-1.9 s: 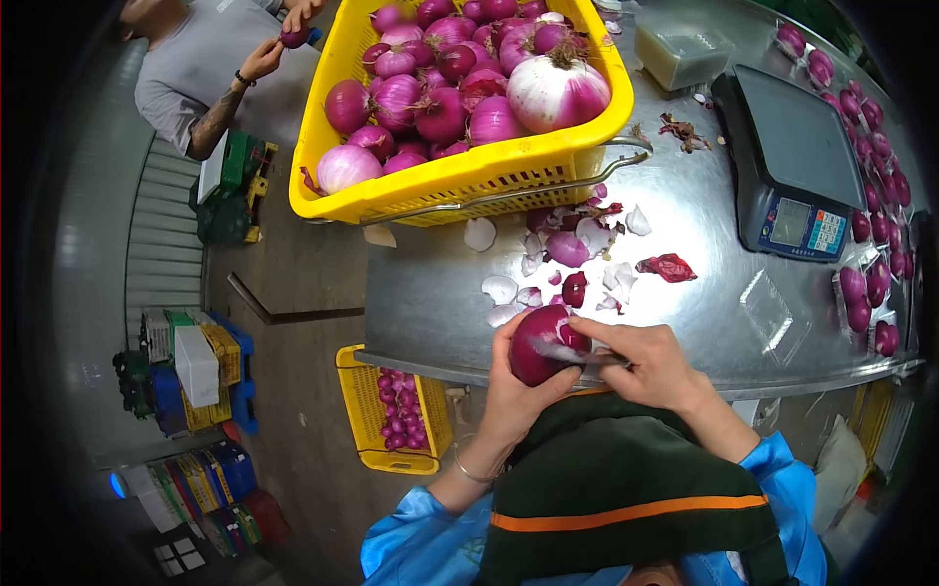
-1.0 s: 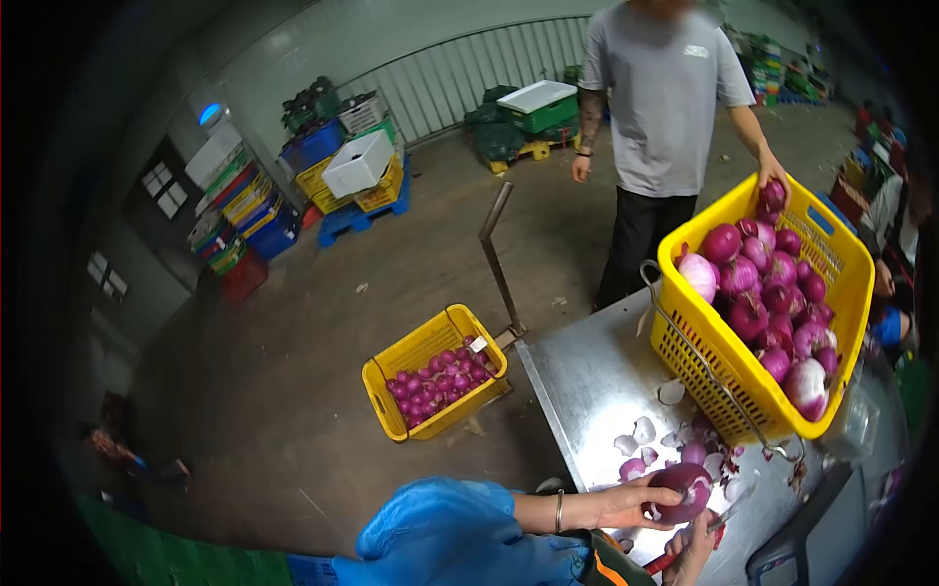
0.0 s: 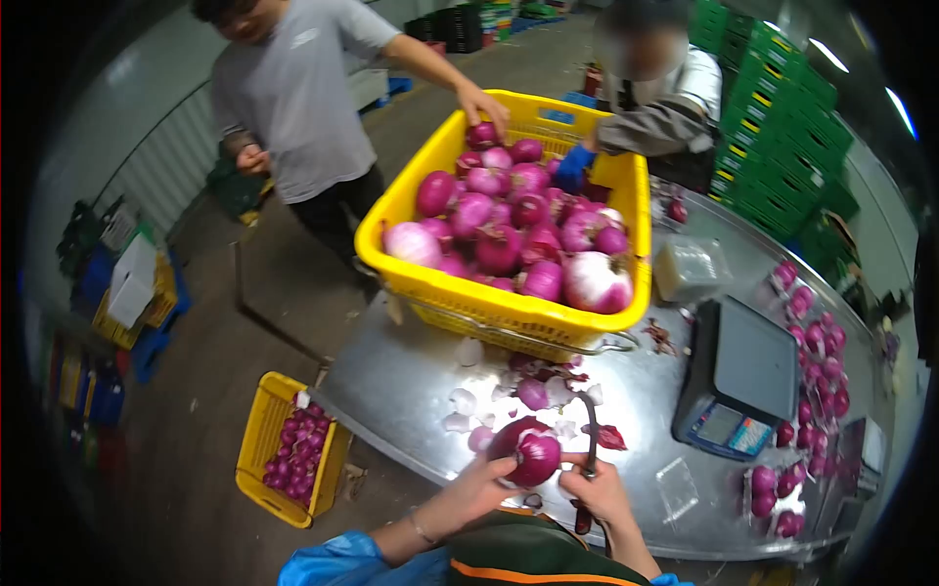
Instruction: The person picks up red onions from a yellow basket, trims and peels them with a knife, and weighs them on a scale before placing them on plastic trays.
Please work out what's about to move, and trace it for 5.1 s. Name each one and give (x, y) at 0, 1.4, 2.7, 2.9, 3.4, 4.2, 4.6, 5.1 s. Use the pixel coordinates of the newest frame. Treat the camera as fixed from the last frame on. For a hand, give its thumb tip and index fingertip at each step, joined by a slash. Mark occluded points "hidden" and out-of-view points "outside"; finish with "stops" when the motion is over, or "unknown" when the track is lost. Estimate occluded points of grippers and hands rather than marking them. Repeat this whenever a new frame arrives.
dark red onion: (525, 451) (512, 450) (510, 447) (506, 448) (498, 443) (512, 440) (513, 431) (519, 436)
curved knife with red handle: (588, 464) (562, 488) (553, 476) (552, 472) (538, 457) (554, 458) (559, 464) (562, 469)
left hand: (513, 461)/(528, 435) (507, 462)/(510, 431) (519, 468)/(504, 426) (519, 475)/(494, 419) (507, 459)/(493, 422) (514, 465)/(505, 423) stops
right hand: (556, 477)/(555, 461) (568, 499)/(570, 480) (554, 486)/(559, 471) (550, 481)/(557, 471) (541, 465)/(539, 476) (552, 467)/(560, 451) (561, 476)/(564, 461) (563, 480)/(569, 466)

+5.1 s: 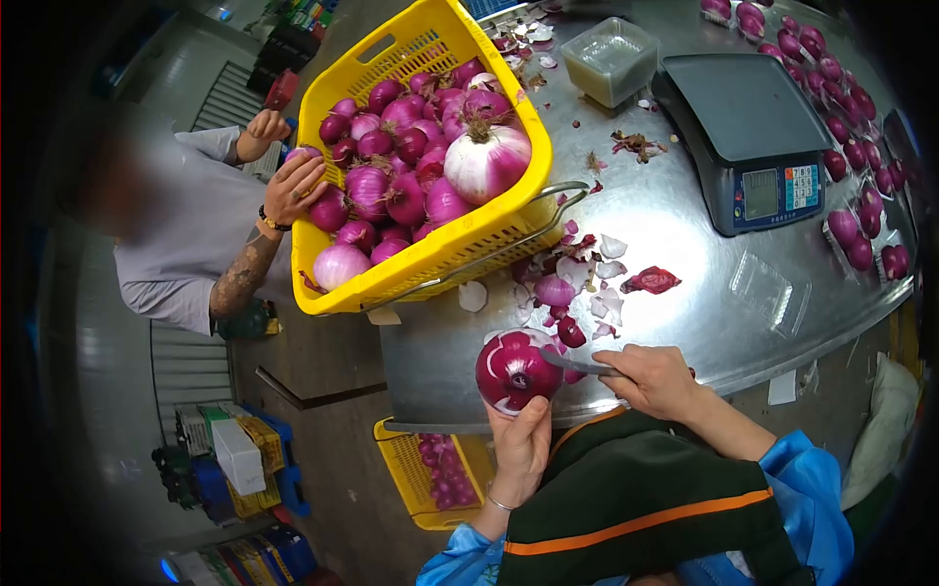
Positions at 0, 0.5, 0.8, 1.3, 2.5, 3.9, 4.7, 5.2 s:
dark red onion: (519, 371) (543, 381) (538, 365) (536, 383) (535, 374) (542, 368) (526, 367) (530, 375)
curved knife with red handle: (597, 369) (613, 315) (615, 331) (622, 338) (611, 371) (611, 363) (611, 343) (607, 336)
left hand: (542, 399)/(506, 357) (541, 418)/(530, 363) (534, 402)/(535, 347) (536, 411)/(527, 359) (536, 393)/(523, 357) (545, 389)/(528, 349) (483, 389)/(524, 346) (478, 393)/(528, 349)
right hand: (605, 381)/(604, 361) (617, 332)/(615, 343) (595, 342)/(590, 348) (631, 355)/(627, 330) (618, 384)/(617, 366) (624, 374)/(620, 355) (619, 357)/(611, 350) (611, 363)/(612, 348)

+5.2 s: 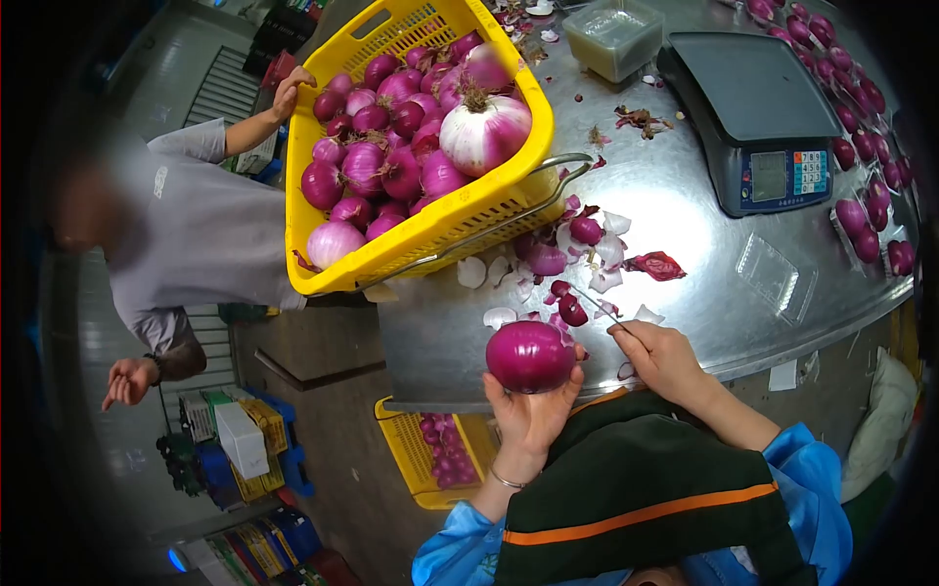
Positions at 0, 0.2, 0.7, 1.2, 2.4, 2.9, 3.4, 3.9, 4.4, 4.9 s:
dark red onion: (530, 356) (547, 363) (560, 373) (577, 383) (574, 392) (561, 400) (574, 420) (786, 275) (772, 299) (772, 299)
curved knife with red handle: (610, 316) (619, 325) (633, 330) (649, 310) (635, 337) (672, 290) (665, 289) (806, 306) (695, 354) (678, 327)
left hand: (475, 375)/(528, 329) (492, 383)/(545, 334) (495, 384)/(561, 341) (523, 394)/(582, 348) (586, 420)/(559, 354) (542, 437)/(546, 345) (551, 444)/(573, 360) (782, 305)/(791, 246) (634, 300)/(629, 270) (311, 214)/(294, 166)
right hand: (614, 344)/(615, 329) (600, 349)/(594, 332) (601, 361)/(599, 329) (622, 327)/(623, 318) (602, 349)/(610, 338) (645, 294)/(645, 267) (671, 311)/(666, 284) (795, 302)/(797, 292) (706, 370)/(707, 366) (616, 365)/(622, 365)

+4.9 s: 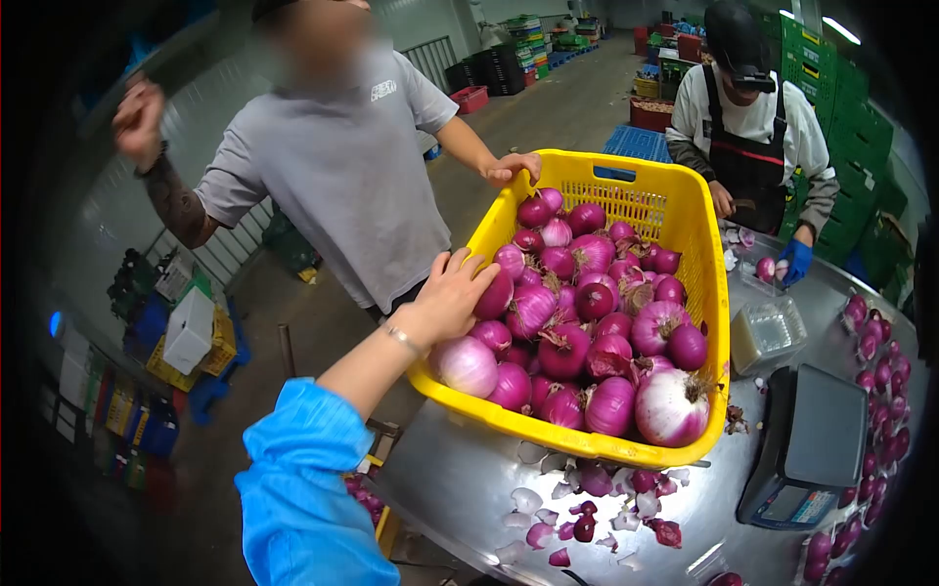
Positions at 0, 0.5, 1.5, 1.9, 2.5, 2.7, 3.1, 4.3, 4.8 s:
curved knife with red handle: (661, 585) (667, 562) (622, 582) (647, 580) outside outside outside outside outside
round red onion: (491, 292) (492, 284) outside outside outside outside outside outside outside
clear plastic tray: hidden hidden hidden hidden hidden hidden hidden (760, 324) (790, 456)
left hand: (473, 318)/(499, 268) (479, 323)/(500, 258) outside/(565, 584) outside/(578, 561) outside/(555, 565) outside/(557, 580) (599, 585)/(618, 580) (771, 354)/(768, 343) (780, 489)/(786, 480)
right hand: outside (648, 560)/(649, 561) outside/(635, 564) outside/(598, 583) outside/(627, 577) outside outside (751, 580)/(748, 579) (778, 570)/(782, 560)

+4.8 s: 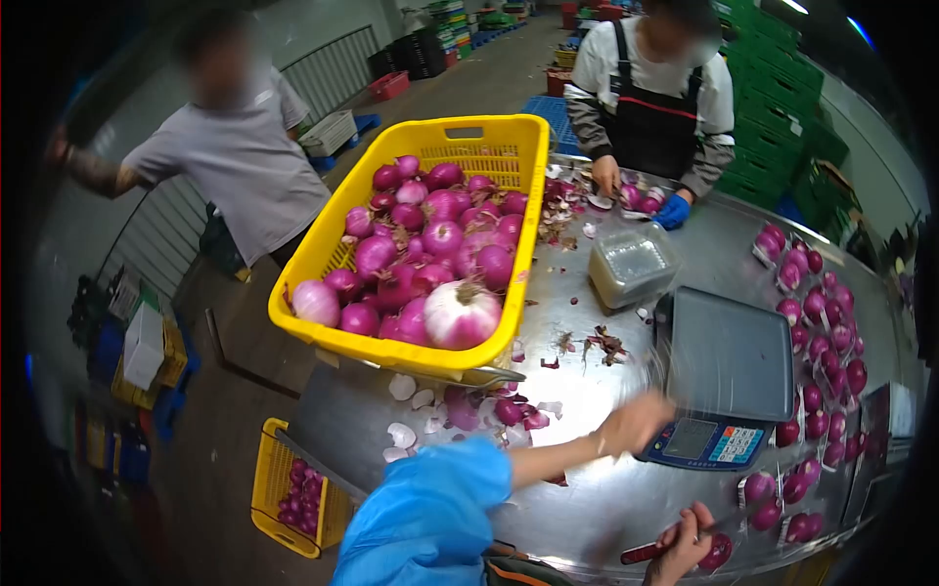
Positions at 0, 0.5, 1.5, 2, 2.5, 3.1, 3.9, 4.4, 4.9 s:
curved knife with red handle: (668, 544) (621, 559) hidden hidden (576, 490) (406, 540) (464, 518) (446, 525) (580, 522)
large white and purple onion: (461, 315) (461, 315) (461, 315) (380, 320) (245, 325) (383, 528) (392, 509) (371, 509) (476, 497)
clear plastic tray: (678, 384) (611, 521) (610, 475) stops
left hand: (653, 417)/(659, 407) (579, 550)/(565, 535) unknown
right hand: (685, 516)/(690, 504) (645, 523)/(638, 517) unknown

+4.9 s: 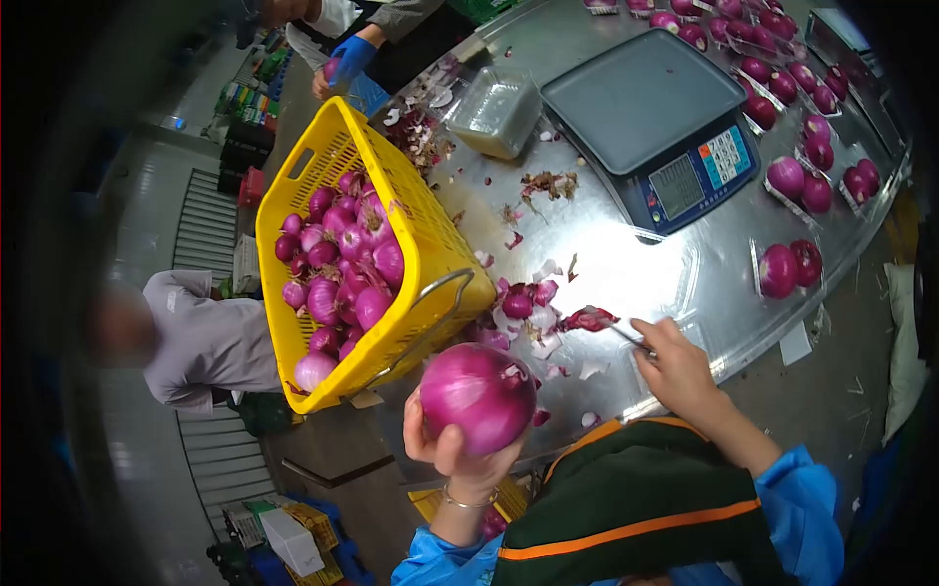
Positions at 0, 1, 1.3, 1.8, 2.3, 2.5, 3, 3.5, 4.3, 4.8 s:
dark red onion: hidden (808, 256) (808, 256) (808, 256) (808, 256) (808, 256) (852, 213) (872, 176) (872, 165) (872, 165)
curved knife with red handle: (635, 341) (733, 280) (689, 267) (726, 245) (760, 294) (776, 279) (825, 244) (865, 210) (770, 259) (718, 312)
round red onion: (776, 271) (776, 271) (776, 271) (776, 271) (776, 271) (776, 271) (834, 231) (866, 195) (869, 185) (869, 185)
large white and purple onion: (477, 398) (660, 104) (660, 104) (660, 104) (692, 200) (679, 263) (787, 231) (831, 240) (851, 208) (851, 208)
clear plastic tray: (786, 270) (786, 270) (786, 270) (786, 270) (786, 270) (786, 270) (840, 227) (867, 188) (869, 180) (869, 180)
clear plastic tray: (656, 278) (656, 278) (656, 278) (656, 278) (656, 278) (656, 278) (765, 235) (817, 238) (845, 216) (845, 216)
left hand: (524, 404)/(450, 433) (618, 108)/(535, 84) (512, 158)/(472, 148) (668, 137)/(601, 82) (696, 247)/(680, 166) (686, 296)/(670, 233) (788, 263)/(785, 199) (831, 267)/(830, 209) (530, 86)/(534, 62) (396, 208)/(405, 206)
right hand: (631, 363)/(621, 324) (724, 292)/(720, 284) (677, 274)/(683, 262) (719, 257)/(725, 238) (747, 303)/(748, 290) (761, 283)/(763, 271) (816, 233)/(819, 231) (858, 202)/(856, 203) (743, 263)/(736, 251) (710, 323)/(714, 312)

